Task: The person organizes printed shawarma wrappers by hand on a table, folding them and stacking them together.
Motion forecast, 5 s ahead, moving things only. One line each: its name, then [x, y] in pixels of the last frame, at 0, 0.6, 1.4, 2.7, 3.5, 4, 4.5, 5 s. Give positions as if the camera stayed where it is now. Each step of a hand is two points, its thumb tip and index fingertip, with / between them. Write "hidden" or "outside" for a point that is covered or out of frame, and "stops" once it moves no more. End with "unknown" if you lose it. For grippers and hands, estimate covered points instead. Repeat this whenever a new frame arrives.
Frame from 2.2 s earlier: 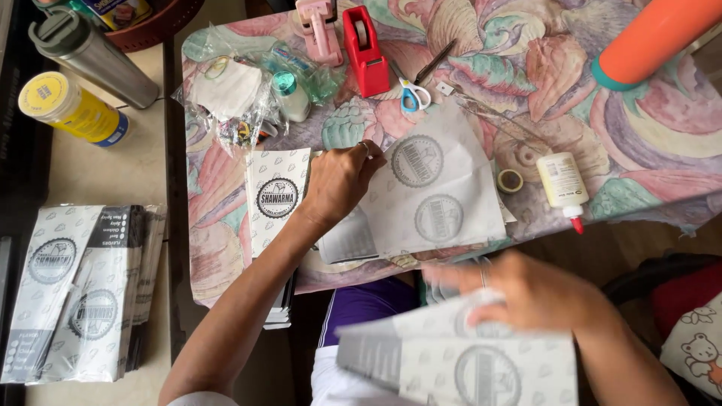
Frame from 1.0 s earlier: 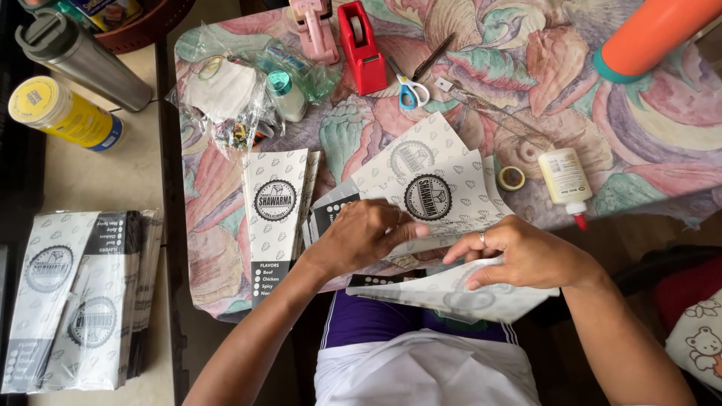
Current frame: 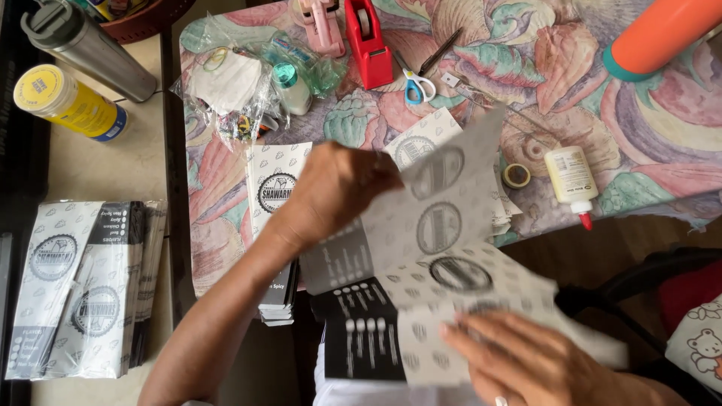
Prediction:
nested folded shawarma wrappers: [451, 321] [443, 317] [429, 275] [449, 281] [424, 287] [472, 343] [446, 305] [423, 284]
printed shawarma wrapper: hidden hidden hidden hidden hidden [426, 208] [415, 191] [410, 192]
left hand: [398, 181]/[397, 181] [422, 226]/[384, 228] [425, 270]/[417, 265] [426, 247]/[410, 238] [433, 266]/[425, 259] [385, 172]/[384, 174] [423, 247]/[405, 245] [417, 270]/[415, 265]
right hand: [468, 372]/[475, 361] [474, 312]/[476, 320] [443, 269]/[456, 267] [461, 283]/[449, 251] [451, 265]/[463, 268] [483, 357]/[483, 373] [474, 275]/[466, 292] [446, 268]/[445, 261]

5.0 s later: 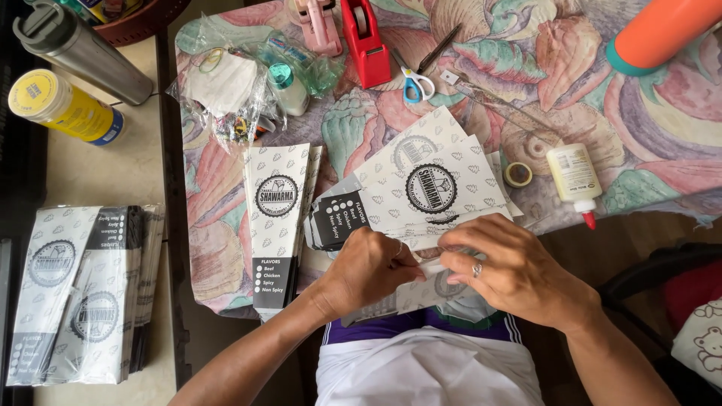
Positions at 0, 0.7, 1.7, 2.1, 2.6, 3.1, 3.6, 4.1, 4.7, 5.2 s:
stack of folded shawarma wrappers: [417, 208] [417, 208] [417, 208] [417, 208] [418, 206] [421, 211] [422, 90] [430, 137] [443, 118] [438, 181]
nested folded shawarma wrappers: [423, 289] [448, 333] [294, 185] [282, 214] stops
left hand: [417, 274]/[415, 269] [381, 177]/[369, 186] [417, 293]/[406, 289] [395, 274]/[379, 264] [376, 250]/[377, 178] [372, 249]/[371, 202] [389, 175]/[311, 115] [428, 189]/[375, 118] [413, 171]/[397, 146] [427, 190]/[414, 180]
right hand: [446, 272]/[445, 266] [456, 386]/[456, 372] [298, 195]/[276, 210] [324, 218]/[290, 182] [421, 200]/[411, 173] [430, 213]/[431, 189] [451, 150]/[467, 112] [422, 191]/[420, 169] [424, 169]/[433, 151] [444, 187]/[463, 184]

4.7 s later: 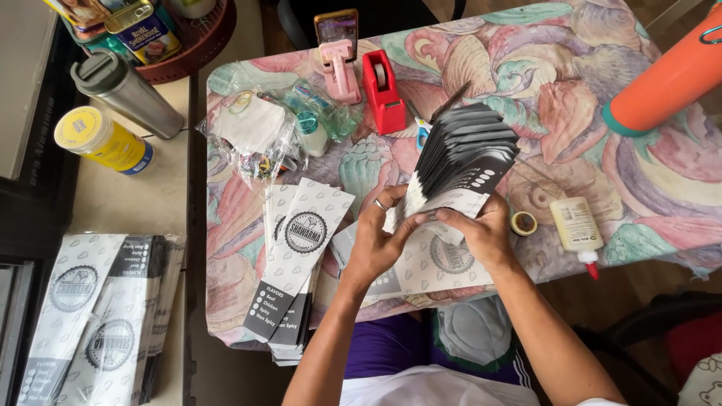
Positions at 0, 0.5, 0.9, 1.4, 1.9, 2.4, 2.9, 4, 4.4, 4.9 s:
stack of folded shawarma wrappers: [457, 169] [451, 228] [429, 276] [497, 192] [537, 112] [530, 121] [542, 126] stops
nested folded shawarma wrappers: [298, 254] [298, 254] [298, 254] [298, 254] [305, 248] [309, 241] [428, 233] [436, 247] [431, 256] hidden
nested folded shawarma wrappers: hidden hidden hidden hidden hidden hidden hidden [294, 255] [344, 214] [419, 274]
left hand: [427, 216]/[413, 192] [441, 236]/[428, 224] [392, 223]/[383, 223] [316, 225]/[295, 211] [317, 281]/[286, 253] [298, 254]/[297, 252] [417, 236]/[408, 232] [308, 267]/[289, 262] [334, 242]/[331, 241] [426, 262]/[418, 254]
right hand: [436, 213]/[445, 196] [456, 234]/[474, 232] [434, 282]/[434, 266] [533, 197]/[524, 176] [528, 144]/[533, 136] [538, 142]/[547, 132] [453, 231]/[453, 222] [453, 265]/[464, 267] [447, 247]/[445, 244] [441, 255]/[446, 239]

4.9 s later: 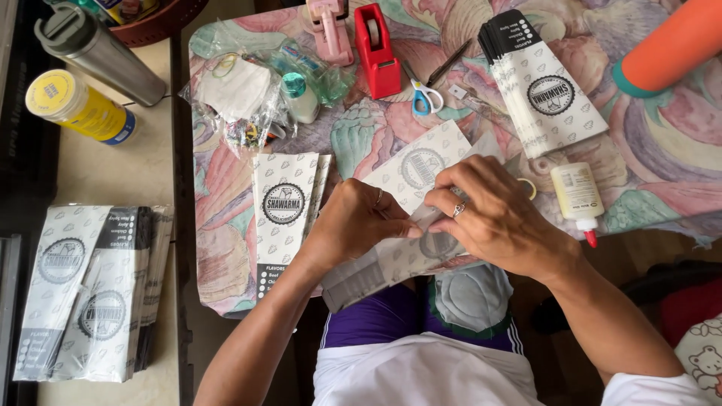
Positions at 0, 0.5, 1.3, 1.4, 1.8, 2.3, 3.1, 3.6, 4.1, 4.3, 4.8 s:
nested folded shawarma wrappers: [408, 242] [442, 240] [464, 315] [454, 297] [446, 270] [441, 266] [453, 300] [482, 329] [445, 262] [442, 268] [452, 282]
printed shawarma wrapper: hidden [436, 191] [428, 207] [430, 206] [427, 205] [427, 205] hidden hidden hidden hidden hidden
printed shawarma wrapper: hidden hidden hidden hidden hidden hidden [427, 208] [432, 194] [430, 206] [430, 206] hidden
left hand: [416, 230]/[407, 222] [408, 194]/[400, 194] [427, 236]/[413, 225] [432, 238]/[416, 227] [432, 264]/[425, 258] [430, 255]/[426, 248] [386, 174]/[388, 179] [397, 207]/[408, 216] [431, 270]/[426, 263] [427, 268]/[422, 260] [406, 203]/[402, 206]
right hand: [431, 222]/[436, 205] [463, 252]/[466, 253] [506, 326]/[495, 330] [504, 290]/[493, 306] [466, 255]/[446, 239] [457, 252]/[454, 242] [464, 343]/[470, 340] [508, 340]/[502, 336] [459, 254]/[461, 252] [457, 262]/[457, 250] [475, 308]/[476, 298]

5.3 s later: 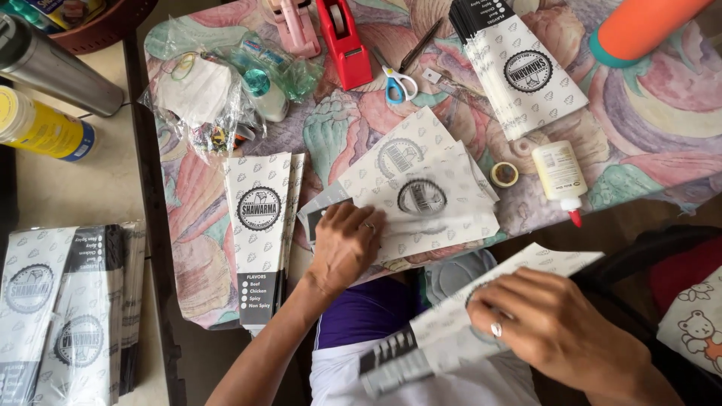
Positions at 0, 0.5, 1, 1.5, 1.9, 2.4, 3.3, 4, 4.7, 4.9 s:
nested folded shawarma wrappers: [463, 316] [430, 263] [419, 280] [457, 330] [469, 335] [483, 273] [429, 273] [450, 297] [423, 186] [395, 202]
printed shawarma wrapper: hidden hidden hidden hidden hidden hidden hidden [394, 187] [384, 243] [384, 243]
left hand: [390, 220]/[383, 216] [414, 270]/[410, 265] [415, 259]/[403, 260] [358, 169]/[353, 166] [355, 173]/[350, 165] [344, 174]/[345, 168] [411, 268]/[409, 262] [346, 168]/[342, 165] [319, 212]/[318, 205] [279, 233]/[260, 225]
right hand: [482, 307]/[482, 317] [444, 258]/[439, 257] [437, 250]/[437, 243] [478, 373]/[482, 378] [487, 303]/[438, 255] [504, 271]/[452, 192] [440, 269]/[439, 250] [470, 358]/[475, 358] [432, 193]/[413, 198] [400, 232]/[392, 214]

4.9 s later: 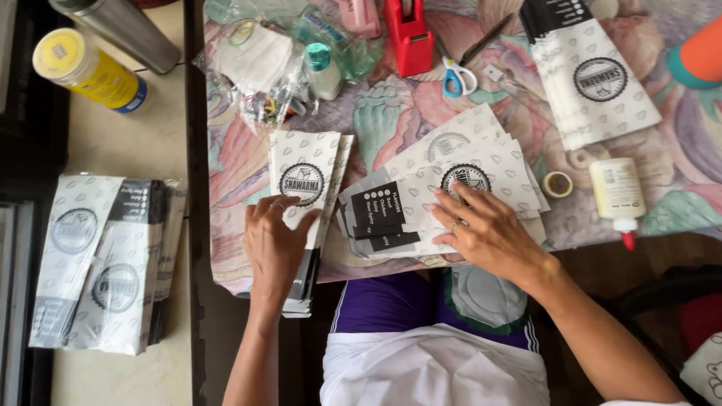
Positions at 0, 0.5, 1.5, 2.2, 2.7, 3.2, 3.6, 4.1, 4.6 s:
nested folded shawarma wrappers: [300, 203] [300, 216] [469, 240] [493, 352] [475, 274] [452, 282] [484, 311] [482, 300] [452, 291]
printed shawarma wrapper: hidden hidden hidden [454, 182] [450, 201] [450, 201] hidden hidden hidden
printed shawarma wrapper: hidden hidden hidden hidden hidden hidden [443, 165] [455, 195] [451, 202]
left hand: [316, 212]/[299, 201] [299, 214]/[293, 217] [435, 210]/[428, 210] [443, 193]/[422, 201] [447, 274]/[444, 267] [454, 265]/[446, 256] [398, 143]/[396, 140] [448, 233]/[430, 226] [455, 272]/[446, 267]
right hand: [441, 228]/[435, 208] [450, 239]/[449, 213] [498, 248]/[502, 263] [528, 368]/[511, 355] [492, 258]/[515, 274] [484, 262]/[486, 261] [507, 374]/[498, 353] [512, 288]/[516, 307] [484, 265]/[486, 256]

